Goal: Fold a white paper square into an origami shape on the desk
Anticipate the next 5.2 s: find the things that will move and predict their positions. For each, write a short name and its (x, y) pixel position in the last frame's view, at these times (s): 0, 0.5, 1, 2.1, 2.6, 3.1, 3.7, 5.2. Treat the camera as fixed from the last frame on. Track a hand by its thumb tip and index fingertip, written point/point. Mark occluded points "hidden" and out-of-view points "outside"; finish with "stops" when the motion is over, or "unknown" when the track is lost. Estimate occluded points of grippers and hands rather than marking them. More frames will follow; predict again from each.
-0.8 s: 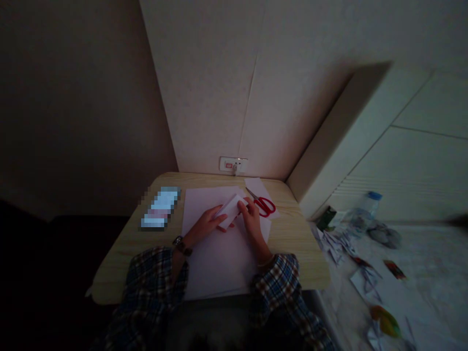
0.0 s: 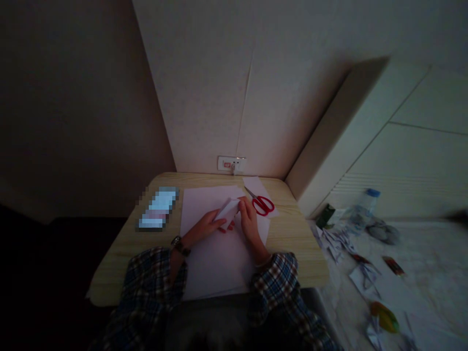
folded white paper square: (227, 212) (226, 212) (225, 211) (217, 205) (221, 209) (219, 217) (222, 222) (219, 223)
left hand: (230, 219)/(232, 215) (230, 221)/(233, 214) (229, 217)/(232, 220) (222, 209)/(219, 215) (221, 208)/(217, 215) (221, 206)/(216, 209) (223, 207)/(215, 212) (218, 204)/(219, 211)
right hand: (241, 202)/(236, 209) (237, 203)/(236, 209) (236, 204)/(237, 210) (234, 203)/(236, 211) (232, 205)/(233, 214) stops

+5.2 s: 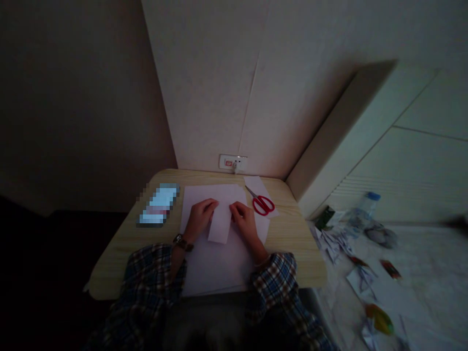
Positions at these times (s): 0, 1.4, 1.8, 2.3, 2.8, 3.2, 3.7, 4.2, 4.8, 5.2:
folded white paper square: (220, 221) (225, 216) (224, 214) (227, 210) (223, 209) (226, 209) (224, 206) (228, 206) (223, 204) (228, 203)

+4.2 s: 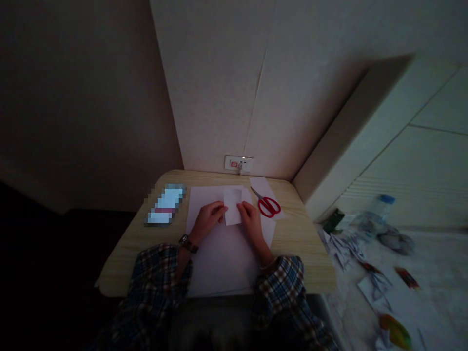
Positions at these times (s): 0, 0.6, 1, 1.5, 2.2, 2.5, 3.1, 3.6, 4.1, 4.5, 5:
folded white paper square: (233, 207) (228, 205) (233, 204) (231, 203) (231, 200) (231, 200) (233, 197) (232, 197) (232, 202) (231, 211) (229, 214)
right hand: (238, 204)/(242, 215) (234, 206)/(238, 218) (238, 205)/(241, 216) (235, 206)/(239, 217) (234, 206)/(237, 218) (235, 206)/(238, 218) (233, 206)/(234, 219) (231, 208)/(234, 223) (231, 208)/(235, 223) (235, 205)/(238, 218) (239, 203)/(241, 217)

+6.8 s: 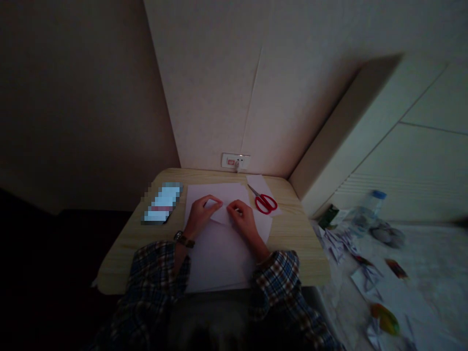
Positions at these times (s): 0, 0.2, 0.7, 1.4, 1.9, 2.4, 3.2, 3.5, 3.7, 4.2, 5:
folded white paper square: (222, 213) (223, 213) (224, 210) (224, 210) (224, 209) (224, 210) (225, 210) (225, 211) (222, 209) (221, 202) (220, 199)
left hand: (222, 203)/(221, 204) (224, 204)/(223, 207) (221, 203)/(220, 204) (221, 203)/(220, 204) (218, 201)/(217, 201) (223, 206)/(223, 206) (222, 205)/(223, 206) (223, 206)/(224, 207) (218, 201)/(218, 202) (219, 201)/(216, 192) (224, 205)/(221, 191)
right hand: (230, 207)/(229, 211) (230, 206)/(229, 208) (236, 203)/(235, 204) (233, 205)/(232, 206) (236, 204)/(236, 205) (232, 207)/(231, 207) (232, 206)/(232, 207) (230, 208)/(229, 208) (234, 205)/(234, 207) (240, 201)/(239, 202) (234, 203)/(235, 204)

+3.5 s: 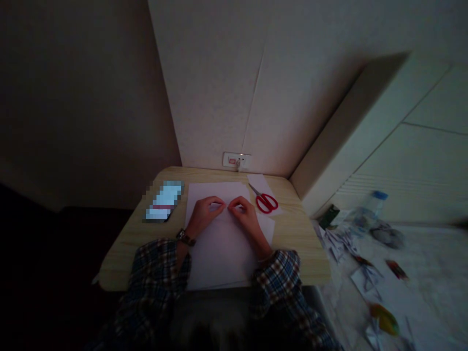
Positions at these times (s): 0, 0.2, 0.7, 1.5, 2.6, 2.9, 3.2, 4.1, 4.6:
folded white paper square: (226, 210) (223, 208) (222, 201) (221, 198) (228, 199) (226, 194) (229, 199) (224, 200) (224, 200)
left hand: (224, 205)/(224, 206) (219, 200)/(219, 201) (220, 200)/(217, 191) (225, 204)/(222, 190) (229, 209)/(224, 193) (227, 207)/(222, 190) (221, 199)/(218, 183) (212, 193)/(212, 195) (213, 195)/(212, 196)
right hand: (231, 207)/(230, 207) (235, 205)/(235, 206) (241, 200)/(240, 201) (235, 203)/(236, 204) (234, 203)/(232, 203) (236, 203)/(235, 202) (239, 202)/(235, 201) (240, 200)/(242, 205) (240, 201)/(243, 204)

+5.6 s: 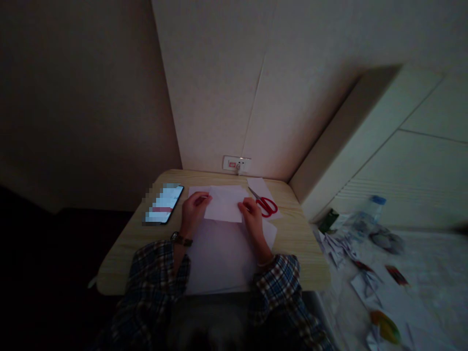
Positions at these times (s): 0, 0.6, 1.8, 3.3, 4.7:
folded white paper square: (224, 204) (226, 200) (225, 196) (220, 197) (216, 199)
left hand: (212, 197)/(210, 196) (212, 197)/(209, 195) (213, 200)/(210, 188) (213, 197)/(203, 182) (217, 199)/(218, 200)
right hand: (240, 204)/(241, 206) (243, 204)/(241, 199) (242, 202)/(242, 205) (231, 209)/(234, 201) (227, 215)/(229, 200)

